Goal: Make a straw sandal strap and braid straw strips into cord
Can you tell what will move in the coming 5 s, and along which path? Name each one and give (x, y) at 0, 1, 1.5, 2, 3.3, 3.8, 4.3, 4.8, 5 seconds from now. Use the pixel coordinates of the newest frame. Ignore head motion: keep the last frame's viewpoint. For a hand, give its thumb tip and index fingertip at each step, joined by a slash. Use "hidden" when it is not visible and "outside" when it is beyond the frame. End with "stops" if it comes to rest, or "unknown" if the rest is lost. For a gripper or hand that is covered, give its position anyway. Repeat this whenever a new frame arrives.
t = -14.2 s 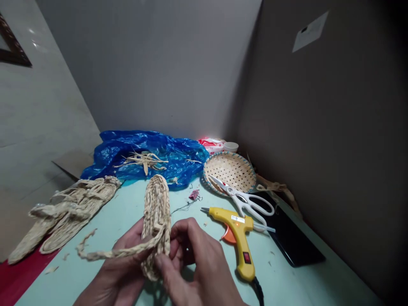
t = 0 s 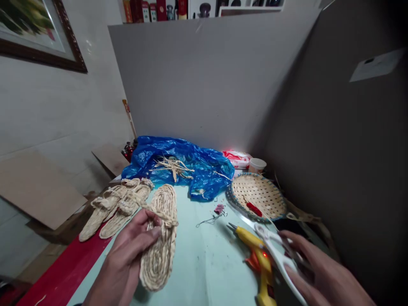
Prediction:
woven straw sandal sole: (159, 236) (199, 253) (201, 261) (226, 221) (197, 249) (198, 264) (198, 275) (198, 283) (198, 281)
braided straw strap: (161, 217) (204, 282) (217, 281) (238, 250) (196, 273) outside (218, 302) outside outside
white-handled scissors: (277, 253) (283, 245) stops
right hand: (282, 262)/(277, 238) (209, 265)/(217, 272) (211, 259)/(218, 270) (235, 227)/(243, 240) (255, 240)/(252, 258) unknown

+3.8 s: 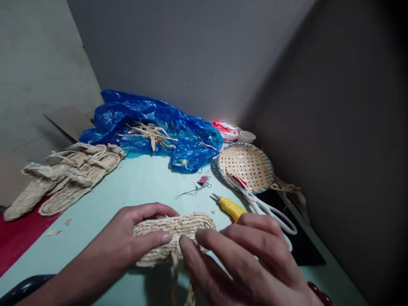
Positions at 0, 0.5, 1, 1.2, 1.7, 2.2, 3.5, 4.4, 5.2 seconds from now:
woven straw sandal sole: (173, 238) (172, 251) (173, 259) (173, 257) (180, 247) (181, 249) (173, 228) (169, 229) (166, 231)
braided straw strap: (182, 285) (196, 280) (191, 286) (185, 283) (175, 262) (176, 262) (181, 217) (179, 217) (176, 216)
left hand: (173, 229)/(177, 218) (180, 243)/(185, 235) (182, 253)/(188, 241) (182, 254)/(189, 246) (179, 229)/(177, 227) (182, 225)/(181, 228) (175, 212)/(164, 206) (171, 210)/(165, 206) (172, 213)/(164, 213)

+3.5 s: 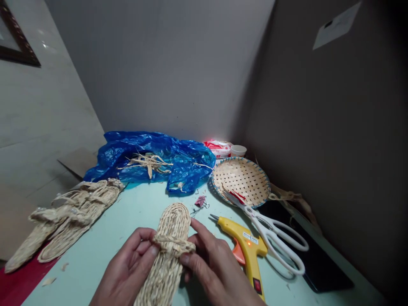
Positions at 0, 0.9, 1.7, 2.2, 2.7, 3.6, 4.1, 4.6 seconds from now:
woven straw sandal sole: (166, 259) (162, 260) (160, 264) (155, 273) (155, 267) (165, 249) (172, 240) (164, 256)
braided straw strap: (173, 246) (172, 246) (170, 245) (162, 257) (163, 253) (166, 249) stops
left hand: (165, 239)/(157, 234) (162, 238)/(159, 235) (165, 241)/(159, 243) (151, 249)/(154, 254) (148, 248)/(151, 252) (147, 256)/(157, 245) (148, 261)/(163, 250) (150, 249)/(162, 246)
right hand: (180, 253)/(175, 227) (179, 255)/(178, 225) (194, 253)/(184, 226) (188, 270)/(165, 257) (185, 264)/(168, 237) unknown

